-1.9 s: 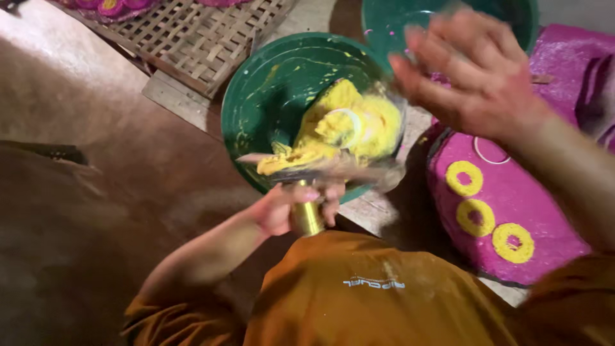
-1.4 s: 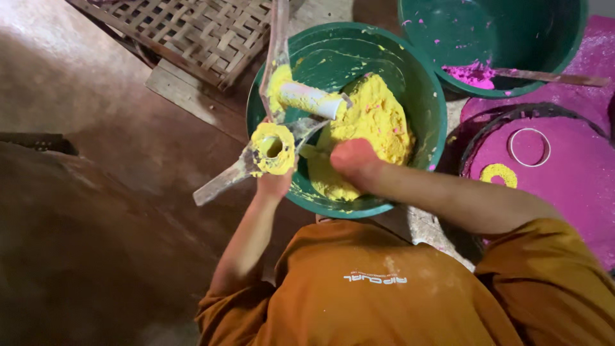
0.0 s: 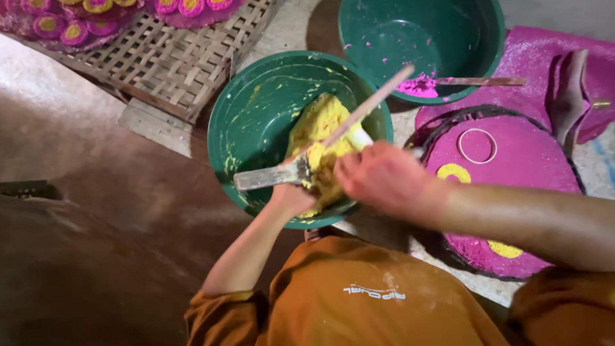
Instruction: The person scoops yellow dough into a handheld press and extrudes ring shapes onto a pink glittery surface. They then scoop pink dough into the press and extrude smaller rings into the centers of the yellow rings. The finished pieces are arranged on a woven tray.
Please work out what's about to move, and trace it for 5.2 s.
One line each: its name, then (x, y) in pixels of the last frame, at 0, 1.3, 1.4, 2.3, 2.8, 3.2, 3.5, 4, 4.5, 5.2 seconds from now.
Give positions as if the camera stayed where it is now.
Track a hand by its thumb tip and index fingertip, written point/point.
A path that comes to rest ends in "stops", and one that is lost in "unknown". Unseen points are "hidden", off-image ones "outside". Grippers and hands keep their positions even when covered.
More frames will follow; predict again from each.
wooden press base with brass barrel: (300, 171) (277, 161) (257, 145) (269, 129) (222, 129) (370, 194) (407, 207) (497, 229) outside outside
wooden press plunger with white piston: (344, 130) (308, 103) (272, 87) (257, 71) (212, 74) (434, 142) (534, 230) (570, 236) outside outside
wooden spatula with yellow dough: hidden (333, 160) (340, 135) (315, 166) (335, 172) (344, 181) (350, 187) (362, 198) stops
round pink tray with black rim: (500, 187) (500, 187) (500, 187) (500, 187) (500, 187) (500, 187) (500, 187) (500, 187) (491, 181) (516, 189)
left hand: (333, 182)/(331, 150) (296, 145)/(285, 113) (281, 134)/(261, 105) (281, 129)/(238, 82) (250, 131)/(224, 108) (376, 220)/(397, 202) (420, 230)/(419, 211) (479, 242)/(497, 221) (457, 143)/(451, 127) (441, 196)/(432, 172)
right hand: (365, 175)/(356, 161) (372, 173)/(352, 151) (402, 162)/(375, 140) (337, 184)/(327, 163) (370, 188)/(344, 165) (484, 134)/(456, 84) (526, 245)/(545, 211) outside/(557, 217) outside outside

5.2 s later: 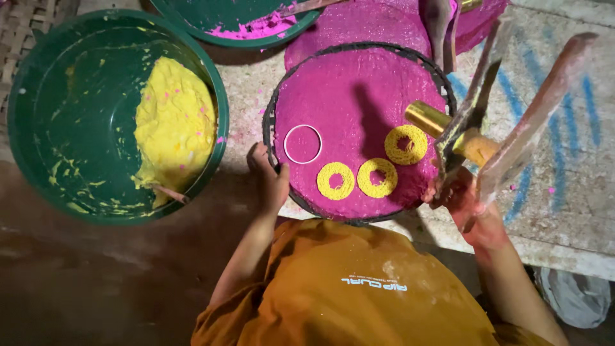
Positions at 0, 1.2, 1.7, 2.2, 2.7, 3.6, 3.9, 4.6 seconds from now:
wooden press base with brass barrel: (454, 139) (437, 141) (337, 176) (317, 157) (318, 134) (437, 133) (441, 133) (321, 109)
wooden press plunger with white piston: (500, 161) (475, 168) (370, 157) (334, 136) (339, 124) (479, 134) (480, 137) (334, 90)
thin white guide ring: (303, 144) (323, 155) (318, 156) (318, 156) (318, 156) (323, 155) (320, 116) (308, 118)
left hand: (285, 162)/(263, 140) (322, 180)/(327, 176) (249, 99)/(304, 84) (244, 91)/(262, 93) (258, 78)/(273, 84) (325, 184)/(319, 126) (326, 145)/(310, 82) (227, 39)/(257, 55)
right hand: (479, 204)/(446, 177) (453, 214)/(434, 186) (401, 170)/(379, 202) (364, 149)/(368, 187) (362, 142)/(366, 143) (511, 164)/(447, 163) (507, 169)/(443, 169) (366, 97)/(377, 131)

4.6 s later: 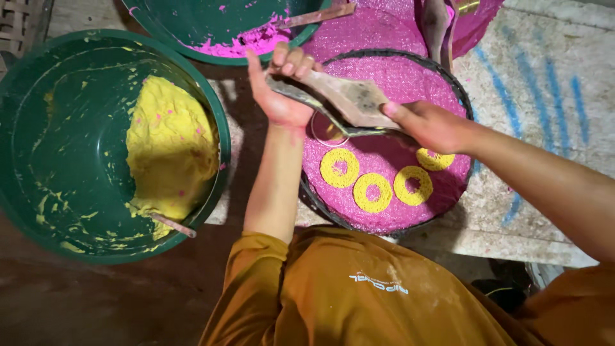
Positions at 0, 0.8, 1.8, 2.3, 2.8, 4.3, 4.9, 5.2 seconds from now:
wooden press base with brass barrel: (344, 121) (319, 114) (361, 91) (458, 120) (474, 172) (203, 204) (223, 199) (216, 200)
wooden press plunger with white piston: (357, 101) (334, 100) (382, 84) (479, 125) (488, 145) (213, 153) (236, 148) (226, 152)
thin white guide ring: (331, 127) (331, 127) (334, 128) (340, 128) (371, 149) stops
left hand: (245, 50)/(278, 66) (231, 50)/(258, 70) (318, 97)/(312, 84) (352, 148)/(333, 93) (416, 186)/(419, 129) (185, 294)/(158, 315) (187, 299)/(169, 302) (200, 293)/(161, 293)
right hand: (390, 107)/(397, 140) (359, 114)/(363, 119) (404, 100)/(407, 117) (490, 154)/(443, 156) (469, 192)/(450, 237) (265, 221)/(266, 247) (274, 187)/(283, 241) (271, 186)/(277, 245)

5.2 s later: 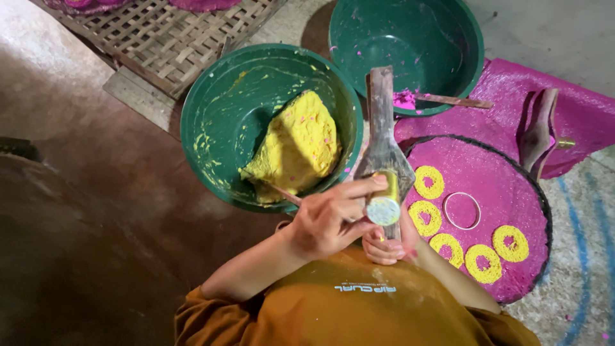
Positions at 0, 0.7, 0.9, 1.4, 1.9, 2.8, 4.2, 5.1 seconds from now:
wooden press base with brass barrel: (384, 173) (363, 165) (324, 168) (273, 255) (173, 152) (244, 165) (190, 144) (185, 136)
wooden press plunger with white piston: (381, 149) (383, 152) (341, 153) (299, 263) (310, 192) (270, 116) (201, 91) (194, 83)
wooden spatula with yellow dough: (281, 192) (281, 192) (281, 192) (281, 192) (281, 192) (281, 192) hidden (268, 163)
left hand: (384, 223)/(359, 208) (172, 170)/(167, 153) (251, 189)/(210, 138) (290, 246)/(305, 234) (185, 181)/(218, 164) (252, 189)/(262, 171) (217, 131)/(185, 103) (207, 125)/(178, 100)
right hand: (397, 191)/(386, 237) (405, 171)/(362, 210) (367, 184)/(345, 197) (323, 273)/(327, 229) (340, 178)/(343, 159) (296, 158)/(264, 161) (284, 161)/(285, 161) (282, 170)/(283, 167)

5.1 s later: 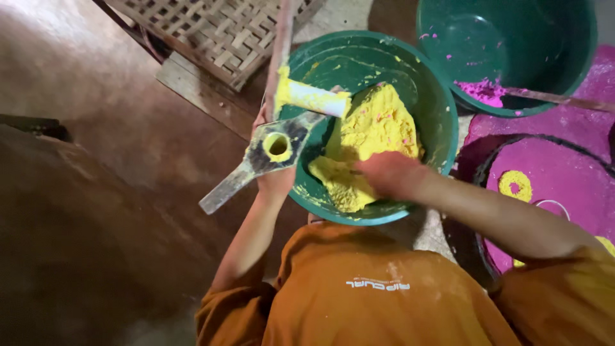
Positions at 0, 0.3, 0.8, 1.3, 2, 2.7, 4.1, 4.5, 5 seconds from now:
wooden press base with brass barrel: (277, 147) (290, 147) (353, 170) (358, 160) (320, 134) (326, 114) (594, 287) outside outside
wooden press plunger with white piston: (286, 91) (302, 93) (401, 140) (406, 119) (359, 92) (327, 39) outside outside outside
wooden spatula with yellow dough: (351, 170) (403, 163) (489, 178) (419, 159) (444, 147) (368, 117) (391, 188) stops
thin white guide ring: (551, 215) (551, 215) (551, 215) (551, 215) (551, 215) (551, 215) (551, 215) (551, 215) (576, 225)
left hand: (298, 135)/(269, 110) (304, 138)/(294, 108) (379, 168)/(372, 143) (387, 175)/(380, 124) (351, 139)/(340, 115) (341, 121)/(323, 80) (605, 315)/outside (605, 259)/outside (546, 233)/(569, 219)
right hand: (365, 178)/(362, 173) (445, 170)/(423, 164) (430, 193)/(417, 181) (444, 180)/(437, 171) (489, 174)/(457, 148) (390, 147)/(383, 122) (611, 320)/outside outside outside

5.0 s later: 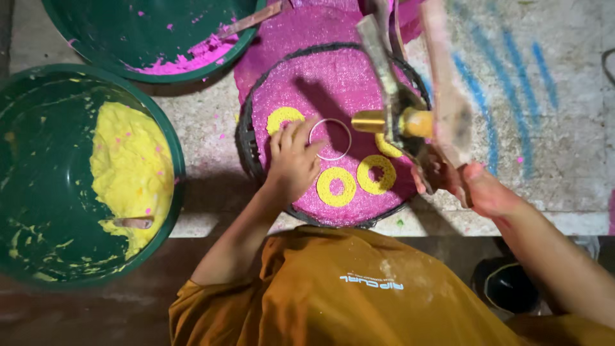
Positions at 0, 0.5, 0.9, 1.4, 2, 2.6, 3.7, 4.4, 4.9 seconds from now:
wooden press base with brass barrel: (396, 122) (346, 152) (318, 149) (319, 128) (383, 132) (476, 149) (445, 148) (470, 172) (434, 157)
wooden press plunger with white piston: (447, 123) (378, 128) (340, 130) (344, 116) (415, 120) (513, 158) (482, 160) (508, 188) (473, 172)
thin white guide ring: (330, 139) (319, 147) (319, 147) (319, 147) (319, 147) (350, 122) (310, 122) (297, 153) (298, 167)
round pink tray with black rim: (334, 136) (334, 136) (334, 136) (334, 136) (334, 136) (334, 136) (342, 143) (348, 145) (348, 145)
left hand: (318, 159)/(323, 137) (273, 91)/(292, 75) (247, 94)/(257, 91) (250, 77)/(266, 76) (316, 105)/(326, 88) (348, 148)/(339, 91) (270, 183)/(261, 169) (275, 156)/(282, 141) (280, 171)/(278, 153)
right hand: (479, 170)/(416, 159) (409, 138)/(395, 177) (368, 139)/(377, 180) (364, 128)/(371, 138) (447, 135)/(438, 167) (532, 195)/(462, 176) (493, 196)/(437, 174) (518, 223)/(457, 193) (488, 207)/(428, 185)

